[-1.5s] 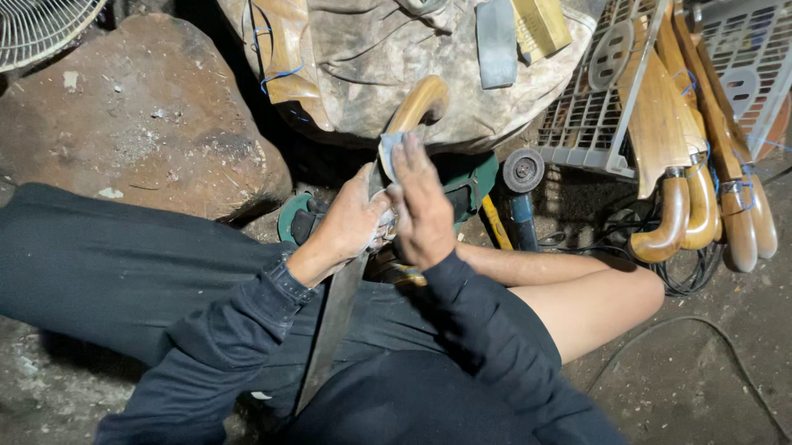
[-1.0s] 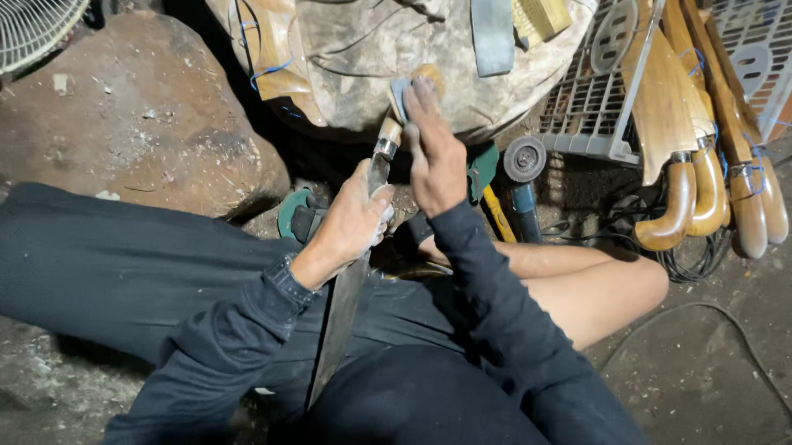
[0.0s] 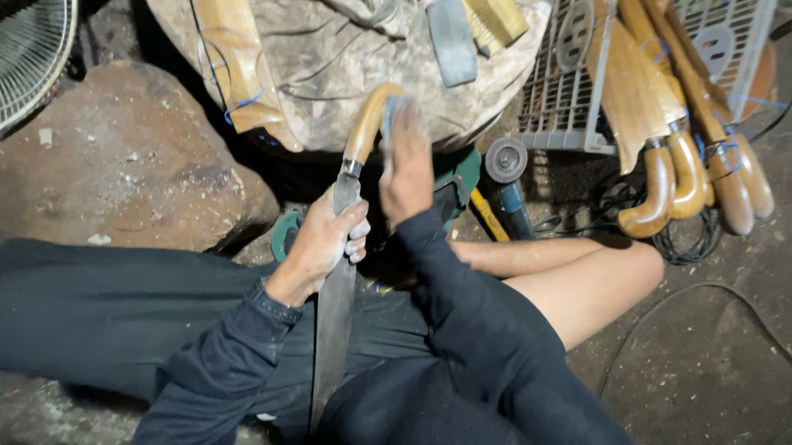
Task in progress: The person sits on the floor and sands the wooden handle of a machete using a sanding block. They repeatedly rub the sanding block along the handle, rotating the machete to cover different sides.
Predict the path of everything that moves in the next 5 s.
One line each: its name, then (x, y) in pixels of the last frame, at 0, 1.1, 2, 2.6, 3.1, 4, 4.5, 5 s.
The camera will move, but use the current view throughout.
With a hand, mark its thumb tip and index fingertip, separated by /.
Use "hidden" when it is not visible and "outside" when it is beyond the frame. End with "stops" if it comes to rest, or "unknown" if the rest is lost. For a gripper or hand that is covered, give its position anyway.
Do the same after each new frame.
machete with curved wooden handle: (346, 192) (350, 199) (350, 194) (356, 201) (357, 187) (366, 166) (372, 172) (380, 186)
blue folded sandpaper: (391, 117) (390, 122) (404, 89) (364, 113) (374, 88) (377, 81) (372, 117) (385, 118)
left hand: (366, 205)/(359, 207) (371, 209)/(364, 209) (370, 207)/(364, 205) (374, 210)/(369, 208) (375, 207)/(368, 204) (360, 193)/(352, 179) (358, 198)/(357, 181) (364, 207)/(361, 200)
right hand: (390, 131)/(402, 92) (397, 153)/(396, 106) (416, 112)/(418, 87) (381, 131)/(374, 110) (390, 117)/(373, 91) (418, 135)/(386, 74) (406, 160)/(378, 99) (417, 168)/(391, 113)

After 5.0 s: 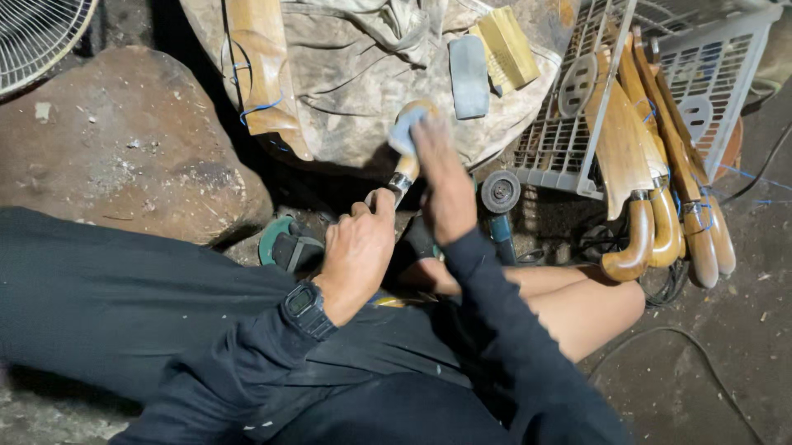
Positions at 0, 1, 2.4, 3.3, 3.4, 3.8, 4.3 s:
machete with curved wooden handle: (395, 194) (403, 199) (401, 206) (360, 168) (364, 170) (359, 167) (358, 162)
blue folded sandpaper: (407, 130) (408, 169) (398, 178) (435, 76) stops
long grey sanding pad: (468, 77) (468, 77) (468, 77) (480, 90) (480, 84) (504, 72) (384, 134)
left hand: (377, 213)/(375, 207) (381, 213)/(376, 202) (378, 217)/(372, 207) (359, 195)/(354, 181) (363, 193)/(356, 183) (367, 193)/(359, 193) (369, 187)/(368, 187)
right hand: (431, 180)/(414, 125) (425, 190)/(411, 140) (431, 201)/(412, 150) (461, 118)/(487, 65) (465, 102)/(495, 55) (524, 92)/(558, 18) (418, 166)/(389, 110)

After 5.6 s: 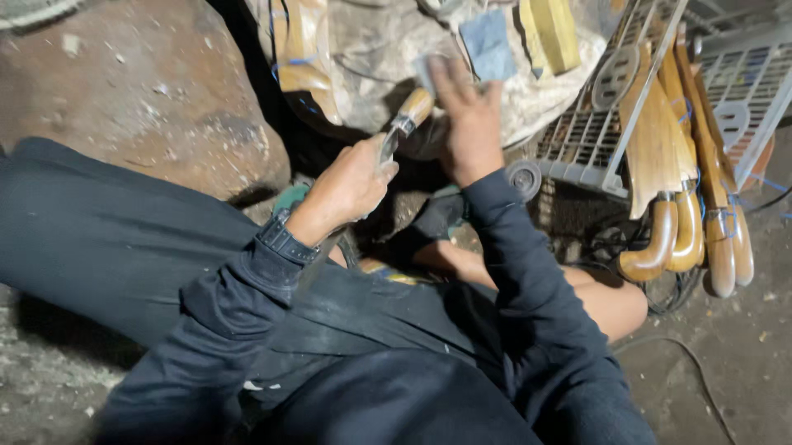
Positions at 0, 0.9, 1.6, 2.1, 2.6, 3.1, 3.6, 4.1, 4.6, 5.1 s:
machete with curved wooden handle: (389, 145) (383, 133) (384, 130) (374, 132) (363, 117) (378, 116) (382, 120) (400, 138) (408, 165) (412, 179)
long grey sanding pad: (432, 72) (438, 82) (452, 118) (438, 99) (428, 114) (425, 94) (410, 98) (439, 106) (435, 141) (444, 139)
left hand: (394, 165)/(388, 154) (392, 161)/(389, 161) (391, 158)/(388, 151) (384, 163)/(375, 169) (370, 151)/(355, 160) (377, 148)/(364, 148) (377, 152)/(366, 149) (372, 169)/(376, 155) (387, 181)/(384, 172) (386, 190)/(382, 178)
right hand: (470, 129)/(433, 58) (435, 120)/(448, 87) (455, 145)/(479, 99) (450, 128)/(456, 100) (430, 146)/(430, 89) (416, 140)/(398, 77) (424, 145)/(418, 78) (455, 164)/(424, 104) (450, 169)/(431, 125) (454, 181)/(440, 128)

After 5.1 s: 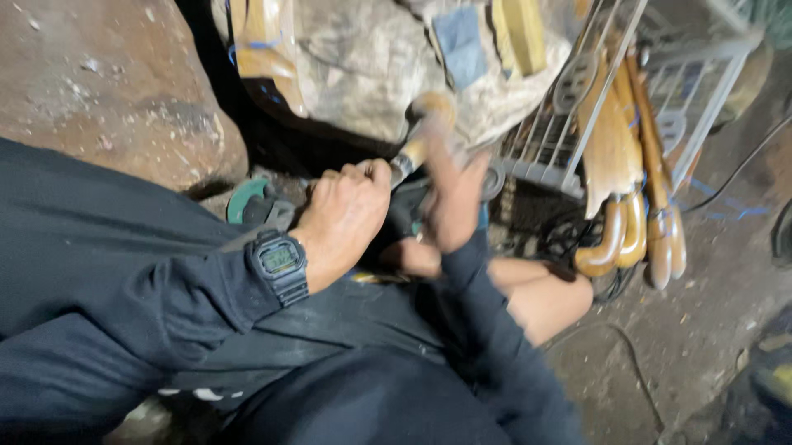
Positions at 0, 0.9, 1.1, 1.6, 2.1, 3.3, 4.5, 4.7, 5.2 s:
machete with curved wooden handle: (395, 174) (395, 190) (388, 187) (387, 192) (381, 195) (370, 160) (377, 164) (373, 162) (350, 147)
blue folded sandpaper: (460, 47) (460, 47) (460, 47) (460, 47) (460, 47) (482, 27) (424, 109) (437, 57) (382, 119)
long grey sanding pad: (431, 133) (420, 146) (407, 159) (404, 181) (413, 151) (546, 60) stops
left hand: (367, 186)/(363, 173) (360, 199)/(357, 177) (361, 200)/(356, 184) (362, 196)/(358, 194) (356, 202)/(355, 195) (357, 181)/(347, 157) (372, 185)/(361, 149) (371, 190)/(359, 171) (364, 165)/(355, 176)
right hand: (437, 178)/(427, 122) (442, 183)/(411, 146) (428, 193)/(404, 164) (420, 192)/(396, 158) (432, 182)/(406, 151) (464, 68)/(477, 17) (403, 95)/(447, 56) (423, 66)/(457, 33) (380, 168)/(383, 102)

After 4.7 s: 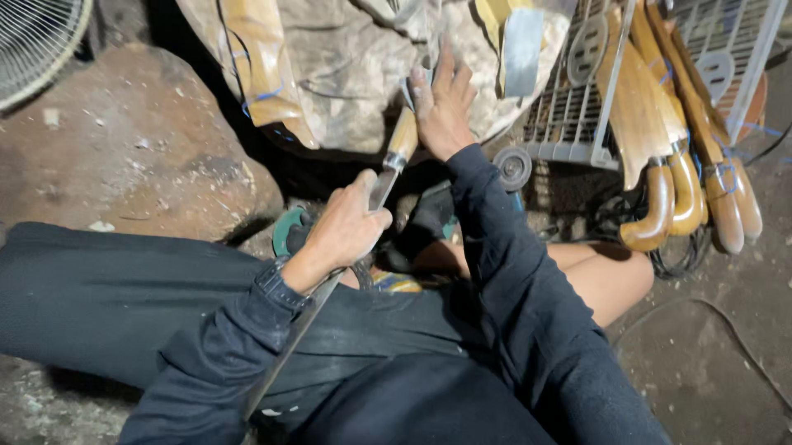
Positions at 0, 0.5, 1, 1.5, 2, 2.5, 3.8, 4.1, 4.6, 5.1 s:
machete with curved wooden handle: (384, 187) (359, 178) (365, 176) (355, 161) (345, 183) (353, 173) (386, 165) (390, 165) (408, 197) (407, 206)
blue folded sandpaper: (418, 84) (370, 155) (387, 130) (391, 77) (351, 154) (368, 135) (400, 148) (441, 80) (445, 109) (438, 109)
left hand: (386, 213)/(373, 197) (374, 192)/(368, 202) (370, 192)/(360, 197) (369, 185)/(366, 196) (371, 187)/(376, 185) (370, 191)/(371, 196) (367, 195)/(368, 178) (373, 195)/(371, 179) (386, 209)/(381, 204) (385, 216)/(383, 206)
right hand: (420, 88)/(448, 50) (390, 191)/(381, 133) (406, 148)/(386, 108) (415, 144)/(396, 81) (386, 159)/(366, 115) (398, 151)/(379, 104) (423, 184)/(407, 145) (460, 125)/(440, 65) (464, 153)/(445, 100) (455, 130)/(452, 86)

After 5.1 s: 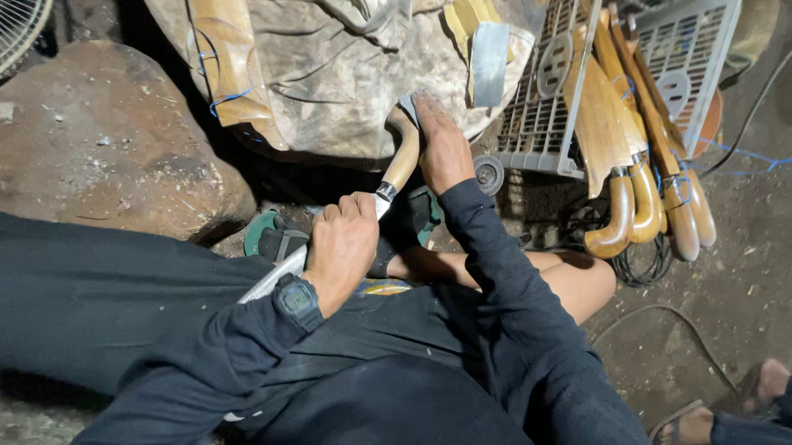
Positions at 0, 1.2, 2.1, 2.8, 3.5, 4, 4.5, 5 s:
blue folded sandpaper: (408, 109) (376, 182) (385, 147) (402, 112) (460, 71) (391, 85) (407, 108) (402, 86)
right hand: (427, 131)/(422, 87) (397, 205)/(381, 166) (411, 164)/(386, 132) (415, 148)/(397, 98) (474, 110)/(464, 54) (406, 125)/(400, 90) (431, 150)/(412, 93) (432, 134)/(412, 77)

